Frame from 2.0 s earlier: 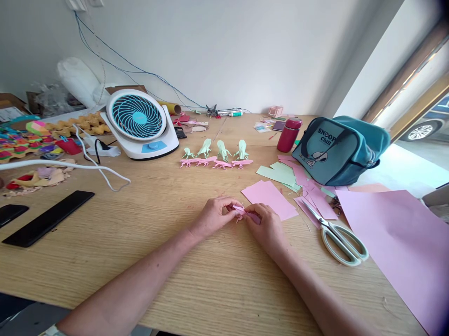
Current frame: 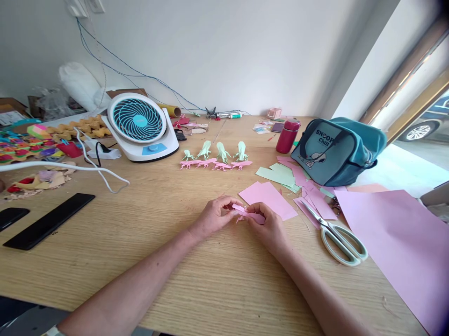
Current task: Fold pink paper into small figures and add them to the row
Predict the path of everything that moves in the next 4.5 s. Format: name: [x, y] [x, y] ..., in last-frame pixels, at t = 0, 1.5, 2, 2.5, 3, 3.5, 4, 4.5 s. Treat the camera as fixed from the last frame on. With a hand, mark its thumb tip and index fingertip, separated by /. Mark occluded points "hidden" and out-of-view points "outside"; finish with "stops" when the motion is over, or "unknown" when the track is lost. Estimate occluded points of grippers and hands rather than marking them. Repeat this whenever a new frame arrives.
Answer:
left hand: [238, 211]/[243, 207] [245, 210]/[242, 215] [243, 212]/[243, 215] [243, 211]/[246, 214] [244, 214]/[248, 217] [246, 218]/[244, 219] [245, 220]/[241, 221] [242, 213]/[240, 221]
right hand: [246, 215]/[246, 213] [249, 215]/[249, 215] [249, 215]/[250, 216] [248, 214]/[248, 217] [248, 216]/[247, 221] stops

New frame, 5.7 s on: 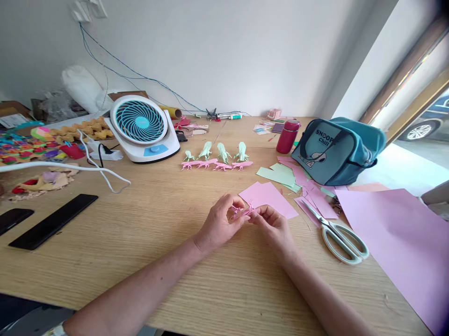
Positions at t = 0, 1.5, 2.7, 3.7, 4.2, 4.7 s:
right hand: [252, 212]/[251, 216] [254, 216]/[249, 217] [254, 213]/[260, 222] [247, 217]/[248, 218] stops

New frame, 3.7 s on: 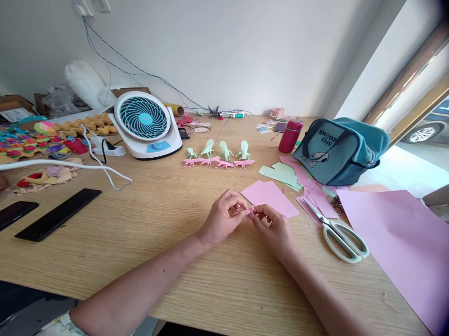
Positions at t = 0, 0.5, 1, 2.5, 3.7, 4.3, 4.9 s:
left hand: [249, 210]/[247, 211] [248, 207]/[245, 212] [247, 208]/[245, 213] [234, 199]/[236, 197] [244, 210]/[249, 205] [245, 210]/[250, 206] [248, 211]/[254, 205]

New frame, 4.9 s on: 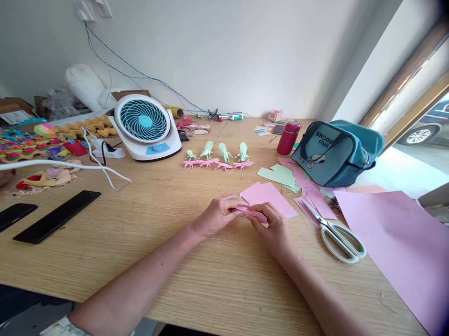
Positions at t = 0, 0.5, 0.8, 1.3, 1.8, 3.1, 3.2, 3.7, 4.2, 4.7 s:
right hand: [250, 214]/[249, 212] [251, 214]/[252, 209] [252, 214]/[251, 210] [253, 215]/[250, 213] [255, 213]/[251, 210] [257, 208]/[255, 208] [257, 209]/[253, 208] [258, 209]/[253, 209] [257, 209]/[256, 211] [254, 210]/[253, 212]

